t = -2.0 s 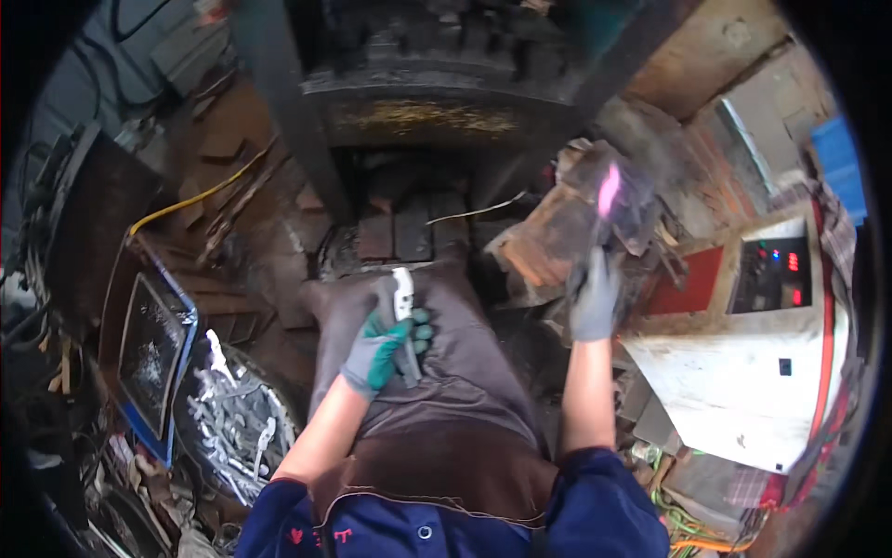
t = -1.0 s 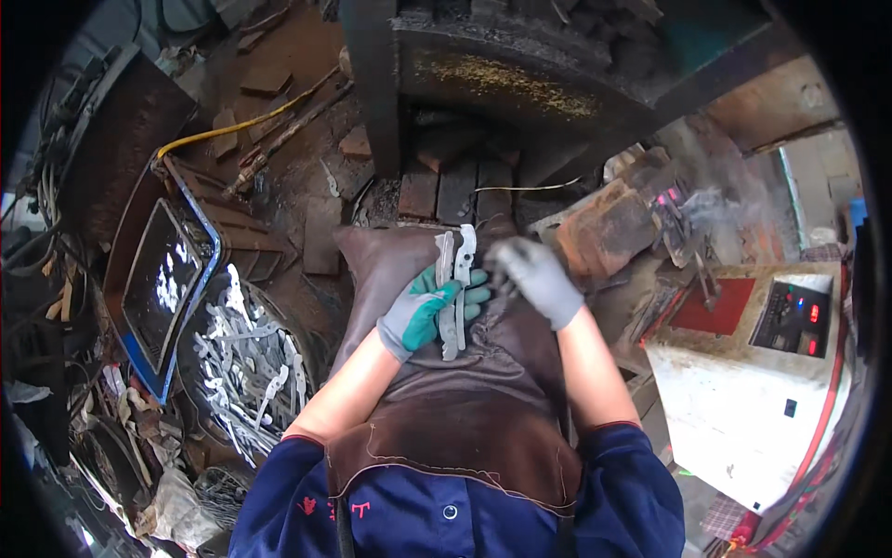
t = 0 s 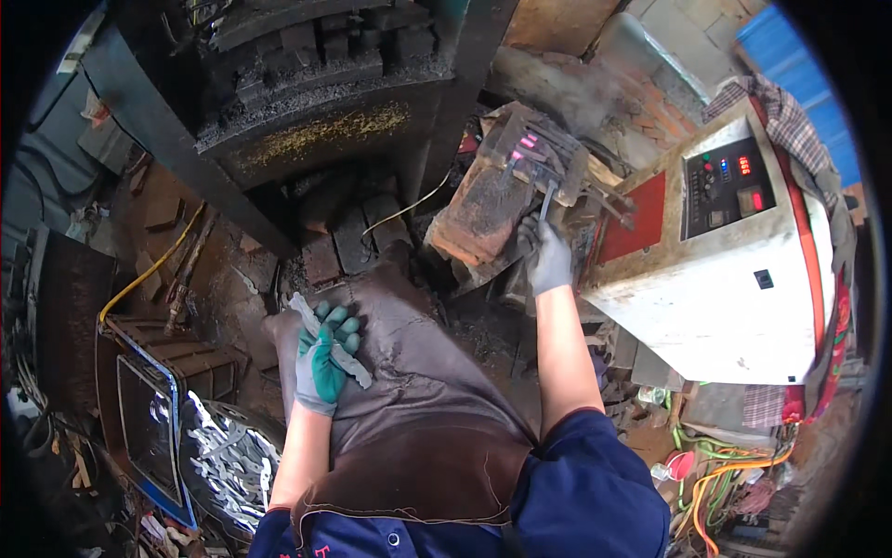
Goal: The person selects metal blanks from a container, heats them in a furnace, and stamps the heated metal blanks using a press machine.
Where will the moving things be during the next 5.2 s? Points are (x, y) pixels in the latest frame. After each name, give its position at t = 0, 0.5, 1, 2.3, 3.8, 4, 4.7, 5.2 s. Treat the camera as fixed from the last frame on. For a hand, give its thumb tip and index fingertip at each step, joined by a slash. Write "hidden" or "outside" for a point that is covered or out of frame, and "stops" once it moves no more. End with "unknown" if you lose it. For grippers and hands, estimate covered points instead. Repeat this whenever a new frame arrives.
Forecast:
metal blank: hidden (301, 49) (85, 334) hidden hidden hidden hidden hidden
metal blank: (516, 159) (516, 159) (516, 159) (311, 37) hidden hidden (139, 212) hidden
metal blank: (528, 144) (528, 144) (528, 144) (528, 144) (528, 144) (528, 144) (528, 144) (528, 178)
metal blank: (329, 340) (336, 338) (345, 365) (331, 342) (336, 339) (331, 343) (343, 323) (333, 338)
left hand: (326, 326)/(327, 305) (337, 327)/(339, 307) (325, 340)/(326, 324) (333, 330)/(337, 309) (337, 331)/(346, 314) (333, 335)/(341, 319) (348, 328)/(362, 310) (338, 334)/(346, 320)
right hand: (545, 219)/(537, 215) (332, 61)/(322, 89) (155, 279)/(155, 272) (312, 45)/(306, 70) (510, 202)/(505, 193) (499, 196)/(486, 200) (166, 256)/(173, 234) (535, 203)/(516, 208)

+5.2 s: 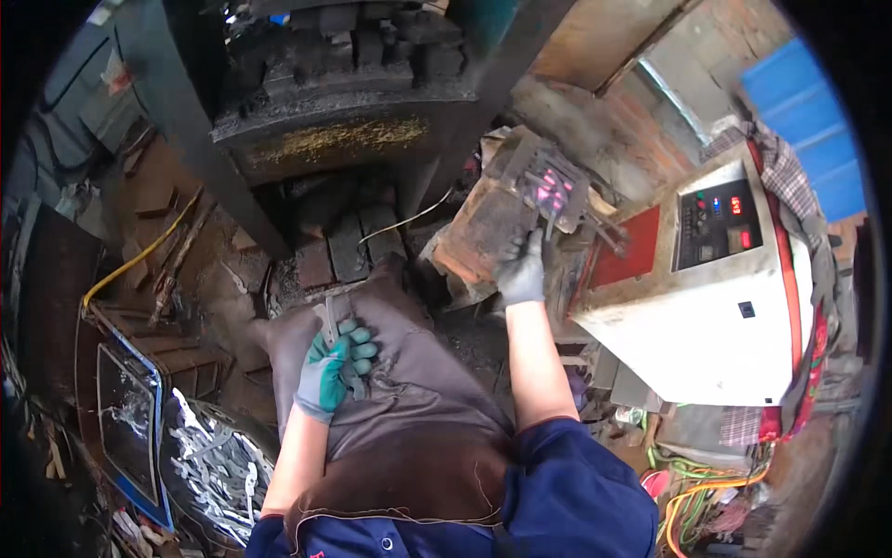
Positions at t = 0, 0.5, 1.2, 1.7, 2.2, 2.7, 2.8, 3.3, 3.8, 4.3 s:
metal blank: (541, 204) (504, 171) (343, 43) hidden hidden hidden hidden (338, 88) hidden hidden
metal blank: (555, 211) (555, 211) (555, 211) (555, 211) (555, 211) (555, 211) (555, 211) (555, 211) (555, 211) (550, 234)
metal blank: hidden hidden hidden (375, 332) (543, 238) (543, 207) stops
metal blank: (339, 342) (345, 343) (334, 349) (352, 369) (348, 349) (341, 350) (349, 346) (340, 342) (343, 347) (345, 352)
left hand: (345, 339)/(353, 325) (353, 338)/(362, 321) (341, 338)/(358, 317) (340, 343)/(355, 325) (340, 329)/(357, 316) (337, 334)/(353, 319) (346, 335)/(361, 319) (352, 335)/(372, 313) (338, 342)/(358, 322) (340, 339)/(357, 322)
right hand: (543, 228)/(524, 231) (516, 213)/(503, 225) (392, 69)/(361, 98) (393, 288)/(394, 301) (536, 268)/(530, 250) (529, 226)/(516, 230) (504, 196)/(492, 204) (350, 137)/(333, 137) (458, 250)/(446, 258) (550, 251)/(537, 257)

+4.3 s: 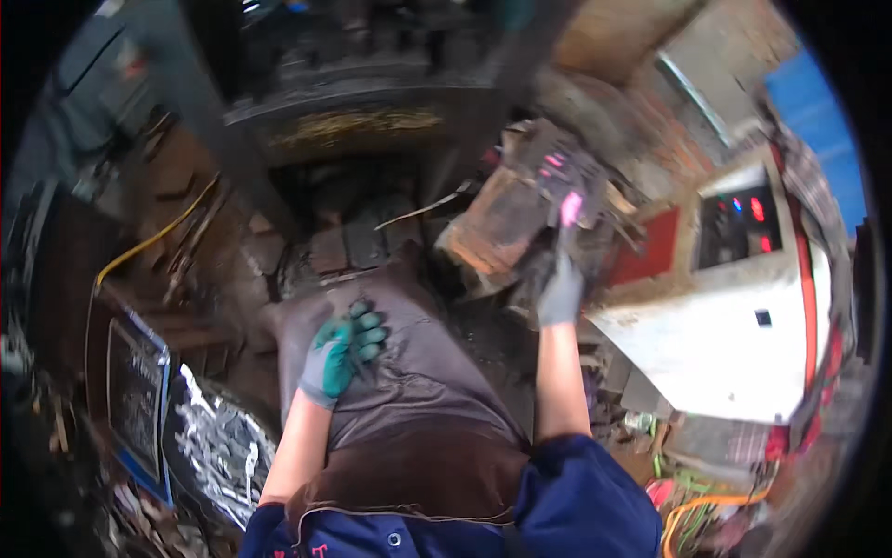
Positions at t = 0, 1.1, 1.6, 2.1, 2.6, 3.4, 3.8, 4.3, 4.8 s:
metal blank: (567, 226) hidden hidden hidden (355, 22) hidden hidden hidden hidden
metal blank: (553, 162) (553, 162) (553, 162) (553, 162) (553, 162) (553, 162) (546, 190) (378, 41) (351, 27)
metal blank: (350, 335) (334, 327) (549, 243) (575, 206) stops
left hand: (347, 322)/(365, 305) (337, 308)/(356, 284) (370, 321)/(372, 285) (334, 326)/(350, 303) (327, 312)/(358, 292) (330, 317)/(358, 297) (329, 321)/(356, 302) (330, 321)/(362, 299) (329, 321)/(363, 300)
right hand: (567, 245)/(554, 250) (413, 259)/(412, 283) (542, 290)/(527, 286) (574, 236)/(550, 247) (374, 26)/(356, 37) (482, 219)/(462, 224) (543, 207)/(528, 205) (416, 62)/(390, 80) (392, 48)/(366, 73)

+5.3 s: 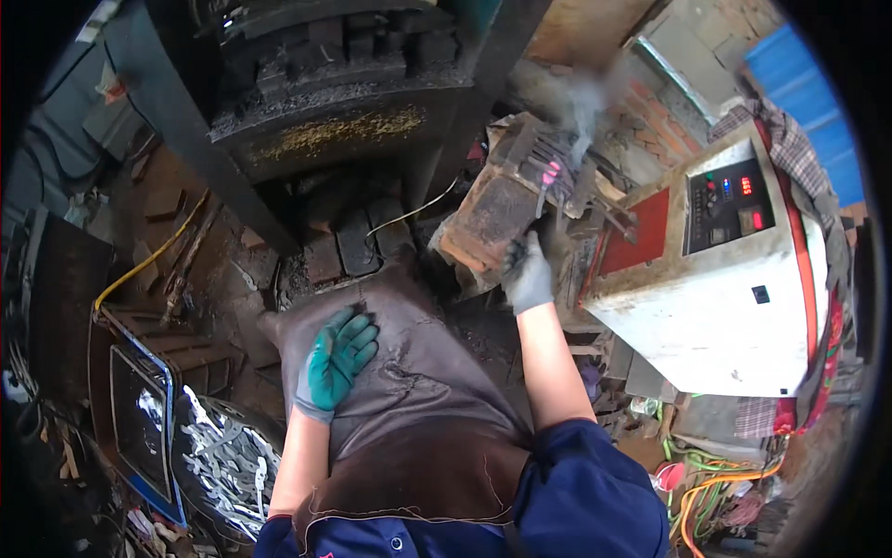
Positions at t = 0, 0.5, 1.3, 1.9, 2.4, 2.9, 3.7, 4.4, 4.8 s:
metal blank: (319, 40) (319, 40) (319, 40) (226, 189) (160, 315) hidden hidden hidden hidden
metal blank: (545, 190) (543, 189) (474, 138) (330, 41) hidden hidden (327, 43) (224, 197) (198, 242)
metal blank: (560, 204) (560, 204) (560, 204) (560, 204) (560, 204) (560, 204) (518, 197) (336, 39) (339, 44)
left hand: (327, 332)/(351, 310) (325, 332)/(349, 312) (308, 75)/(332, 88) (261, 258)/(278, 265) (200, 352)/(210, 347) (198, 361)/(205, 340) (295, 98)/(317, 107) (257, 253)/(286, 268) (237, 291)/(263, 299)
right hand: (534, 229)/(518, 235) (539, 211)/(518, 219) (503, 186)/(486, 207) (344, 51)/(334, 76) (447, 175)/(421, 180) (513, 248)/(498, 257) (538, 245)/(524, 259) (344, 50)/(333, 72) (428, 94)/(391, 122)

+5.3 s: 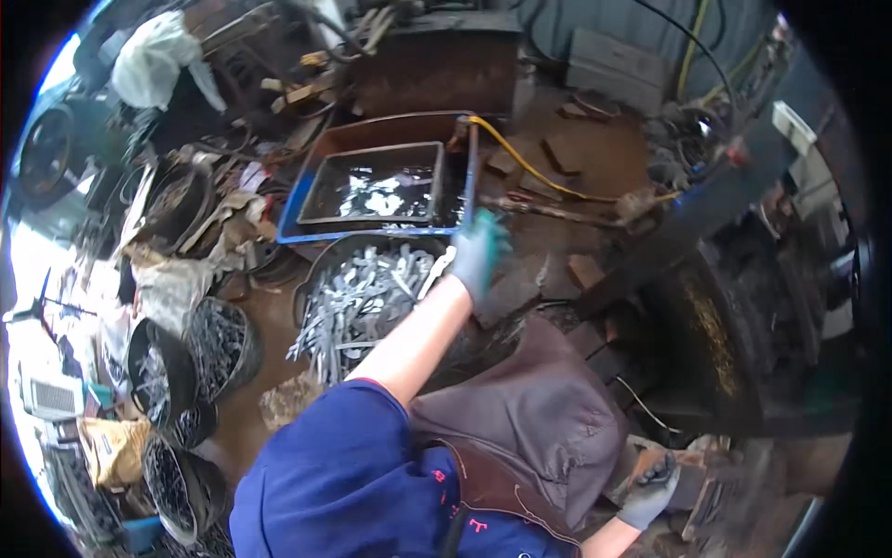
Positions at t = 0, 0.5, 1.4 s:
left hand: (490, 210)/(501, 224) (521, 404)/(527, 369) (539, 405)/(546, 372)
right hand: (679, 465)/(672, 454) (743, 382)/(727, 367) (751, 351)/(736, 341)

